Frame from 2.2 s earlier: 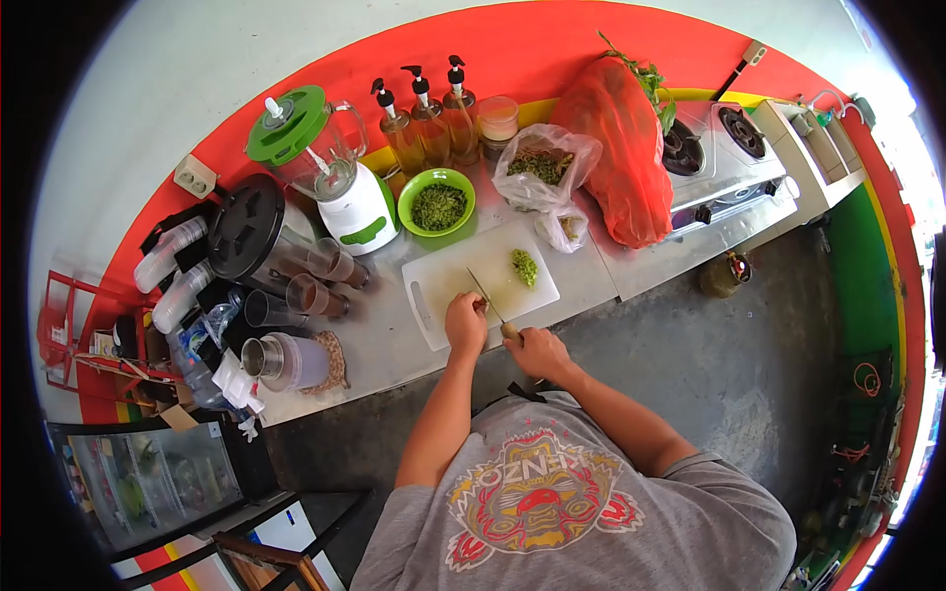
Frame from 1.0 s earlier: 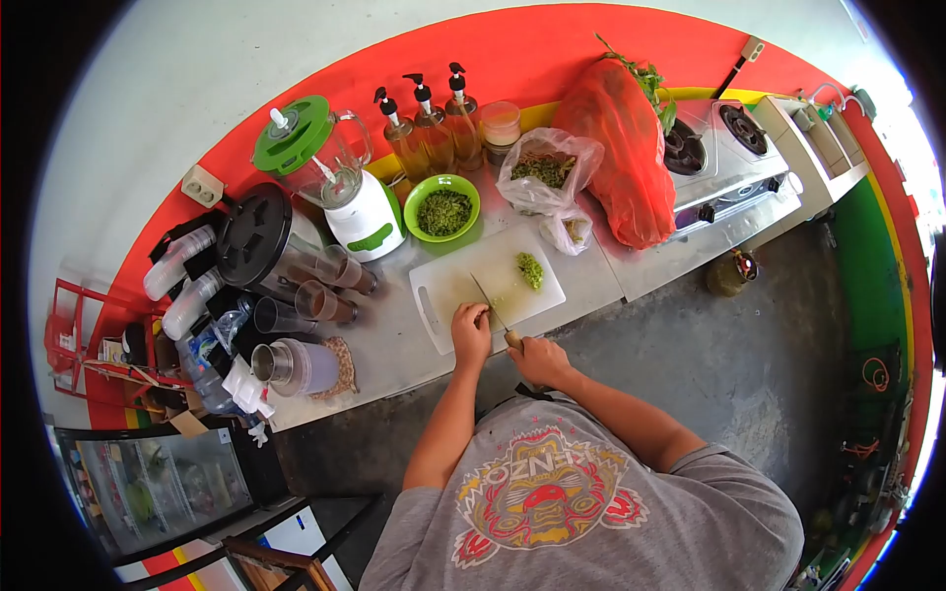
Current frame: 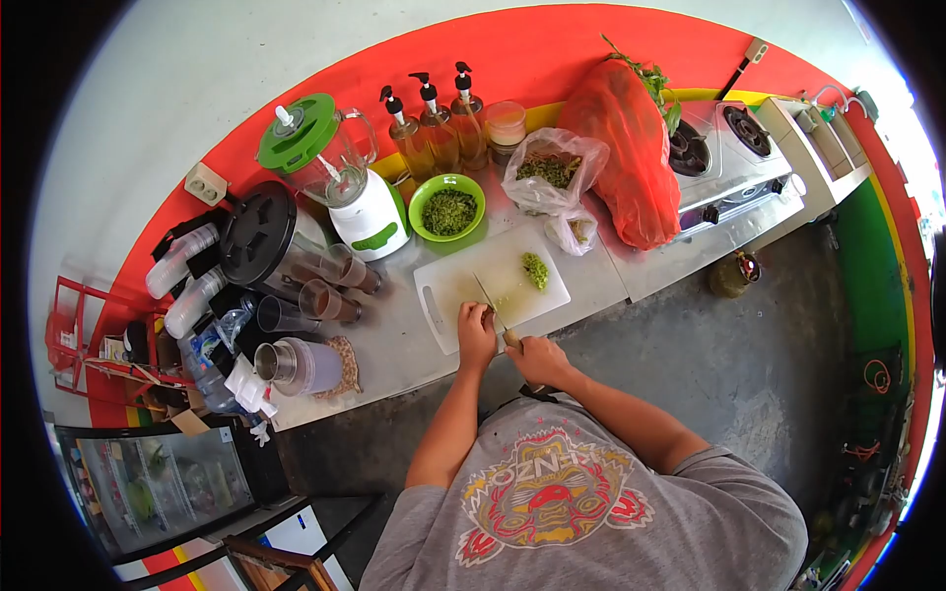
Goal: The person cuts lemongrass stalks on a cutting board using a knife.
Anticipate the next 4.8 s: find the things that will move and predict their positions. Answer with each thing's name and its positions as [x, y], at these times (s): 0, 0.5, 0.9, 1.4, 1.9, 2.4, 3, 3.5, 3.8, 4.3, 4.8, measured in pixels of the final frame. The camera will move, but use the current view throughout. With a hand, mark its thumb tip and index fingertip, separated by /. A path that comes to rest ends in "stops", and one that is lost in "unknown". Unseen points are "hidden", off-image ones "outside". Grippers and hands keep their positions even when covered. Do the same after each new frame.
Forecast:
left hand: [489, 314]/[488, 309] [488, 316]/[487, 311] [488, 317]/[487, 313] [487, 317]/[485, 314] [485, 321]/[483, 315] [484, 325]/[482, 318] stops

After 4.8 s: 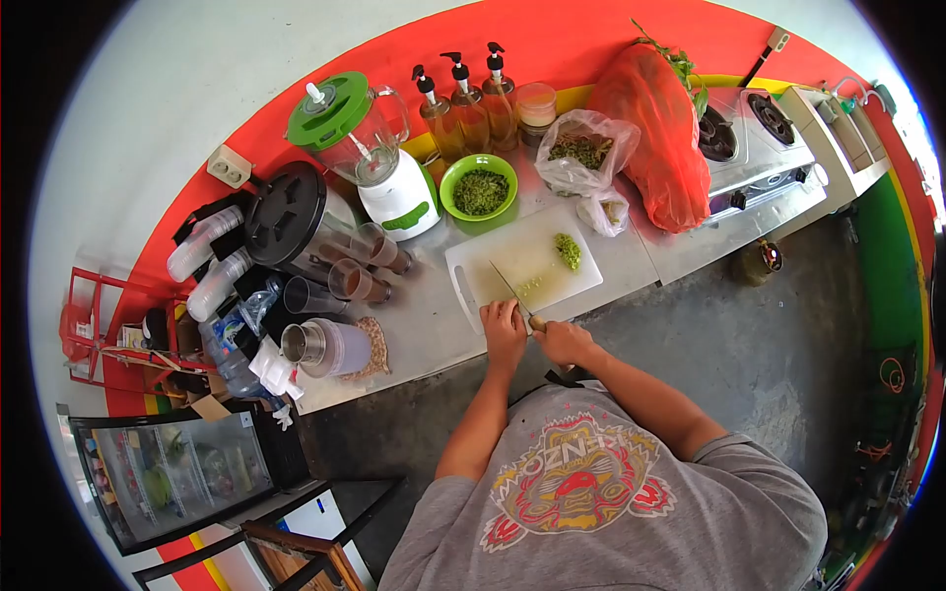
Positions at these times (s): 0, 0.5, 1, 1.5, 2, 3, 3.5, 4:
lemongrass stalk: [516, 300] [514, 304] [513, 303] [512, 308] [512, 311] [511, 316] [506, 313] [503, 314]
left hand: [516, 312]/[516, 301] [514, 312]/[513, 306] [514, 312]/[513, 307] [511, 318]/[512, 311] [508, 318]/[510, 313] [507, 323]/[507, 317] stops

